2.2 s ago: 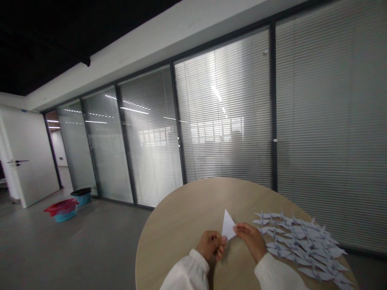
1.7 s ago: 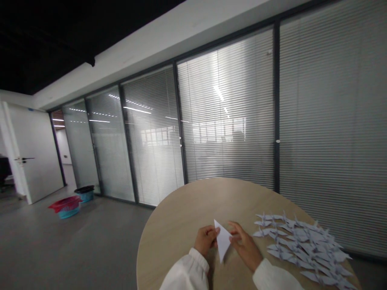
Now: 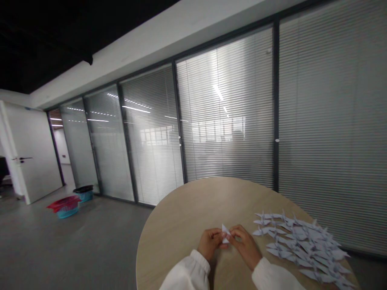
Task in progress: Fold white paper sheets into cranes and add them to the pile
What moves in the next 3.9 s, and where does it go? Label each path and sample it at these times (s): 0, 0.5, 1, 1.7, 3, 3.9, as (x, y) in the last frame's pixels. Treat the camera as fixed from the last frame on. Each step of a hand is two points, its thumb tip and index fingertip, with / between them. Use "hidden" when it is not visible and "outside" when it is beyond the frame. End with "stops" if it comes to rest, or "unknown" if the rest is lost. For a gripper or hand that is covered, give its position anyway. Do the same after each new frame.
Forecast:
white folded paper sheet: (225, 234) (225, 234) (231, 249) (232, 245) (225, 237) (229, 234)
left hand: (226, 234)/(230, 238) (226, 232)/(228, 240) (229, 238)/(230, 250) (232, 244)/(231, 243) (227, 235)/(224, 243) (228, 237)/(229, 250)
right hand: (228, 233)/(229, 241) (228, 233)/(229, 239) (228, 234)/(228, 239) (230, 232)/(229, 235) (230, 231)/(228, 230) (233, 228)/(232, 231)

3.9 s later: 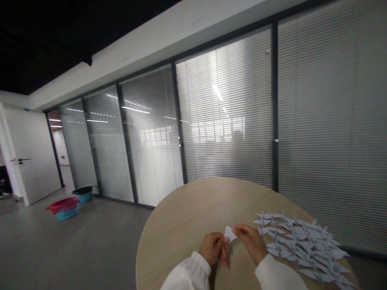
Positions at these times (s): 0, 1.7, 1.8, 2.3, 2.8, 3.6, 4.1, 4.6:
left hand: (229, 237)/(229, 250) (228, 241)/(228, 233) (227, 238)/(228, 232) (221, 227)/(225, 235) (222, 227)/(229, 230) (225, 231)/(225, 227) (223, 230)/(223, 224) (218, 227)/(218, 226)
right hand: (234, 228)/(232, 231) (235, 225)/(232, 237) (235, 225)/(231, 235) (233, 227)/(228, 230) (234, 230)/(229, 225) (233, 227)/(229, 221) (234, 227)/(229, 223) (236, 227)/(230, 228)

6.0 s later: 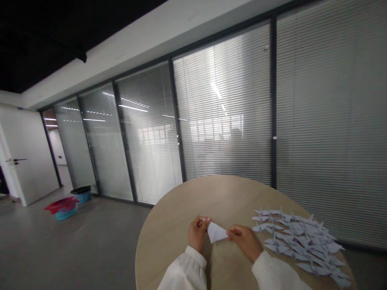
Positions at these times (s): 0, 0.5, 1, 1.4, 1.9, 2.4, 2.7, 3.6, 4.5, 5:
white folded paper sheet: (216, 232) (210, 225) (219, 236) (228, 238) (228, 239) (220, 232) (218, 227) (227, 232) stops
left hand: (212, 219)/(210, 224) (199, 214)/(204, 220) unknown
right hand: (227, 231)/(227, 237) (233, 224)/(231, 227) (225, 241)/(220, 229) (230, 227)/(227, 226) (233, 224)/(230, 224) (232, 229)/(225, 229) (231, 240)/(222, 233) (231, 228)/(233, 233) (230, 229)/(230, 228) (231, 229)/(231, 229)

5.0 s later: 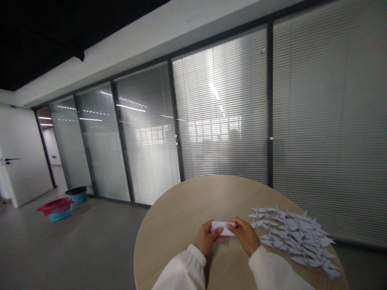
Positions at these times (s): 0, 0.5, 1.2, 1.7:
left hand: (223, 229)/(223, 229) (227, 237)/(225, 235) (222, 226)/(219, 229) (222, 226)/(220, 228)

